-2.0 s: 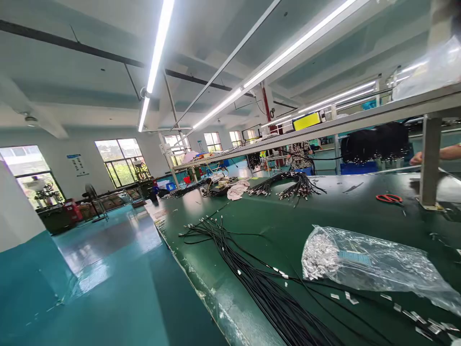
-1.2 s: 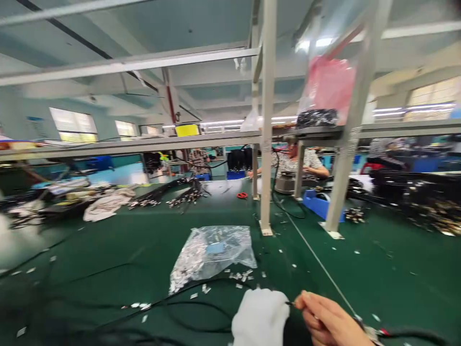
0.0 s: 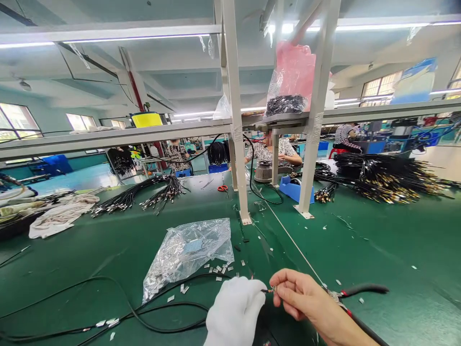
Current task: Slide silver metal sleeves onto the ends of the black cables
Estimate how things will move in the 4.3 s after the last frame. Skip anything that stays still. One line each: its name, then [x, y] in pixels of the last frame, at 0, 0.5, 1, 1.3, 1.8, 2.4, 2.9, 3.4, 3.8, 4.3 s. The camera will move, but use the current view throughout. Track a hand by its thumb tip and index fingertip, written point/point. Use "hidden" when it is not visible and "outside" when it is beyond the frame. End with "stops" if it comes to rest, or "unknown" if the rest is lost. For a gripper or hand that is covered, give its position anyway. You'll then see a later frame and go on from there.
silver metal sleeve: [274, 289] [274, 295] [275, 293] [272, 295] [272, 297] [269, 302] [288, 288] [278, 284] [274, 290] [275, 291]
left hand: [253, 294]/[265, 292] [255, 297]/[265, 301] [255, 302]/[265, 302] [257, 300]/[263, 310] [261, 304]/[264, 313] [273, 307]/[272, 310] [253, 293]/[261, 287] [254, 294]/[262, 292] [259, 299]/[267, 306] [259, 300]/[262, 320]
right hand: [269, 284]/[269, 290] [270, 286]/[270, 294] [270, 287]/[269, 296] [273, 287]/[268, 293] [273, 295]/[268, 301] [268, 295]/[272, 296] [290, 296]/[279, 278] [276, 280]/[272, 282] [273, 284]/[269, 289] [274, 286]/[268, 290]

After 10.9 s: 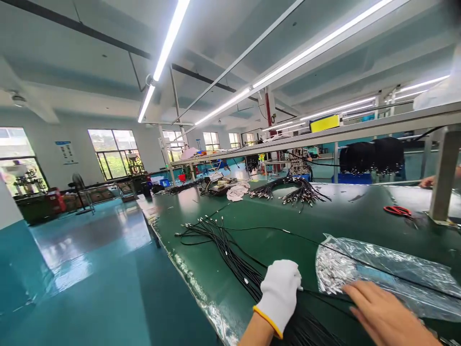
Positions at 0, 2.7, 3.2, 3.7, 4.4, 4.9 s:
black cable: hidden [381, 248] [407, 271] outside outside outside
black cable: hidden [365, 239] [344, 231] stops
right hand: [344, 298]/[329, 294] outside outside outside outside outside

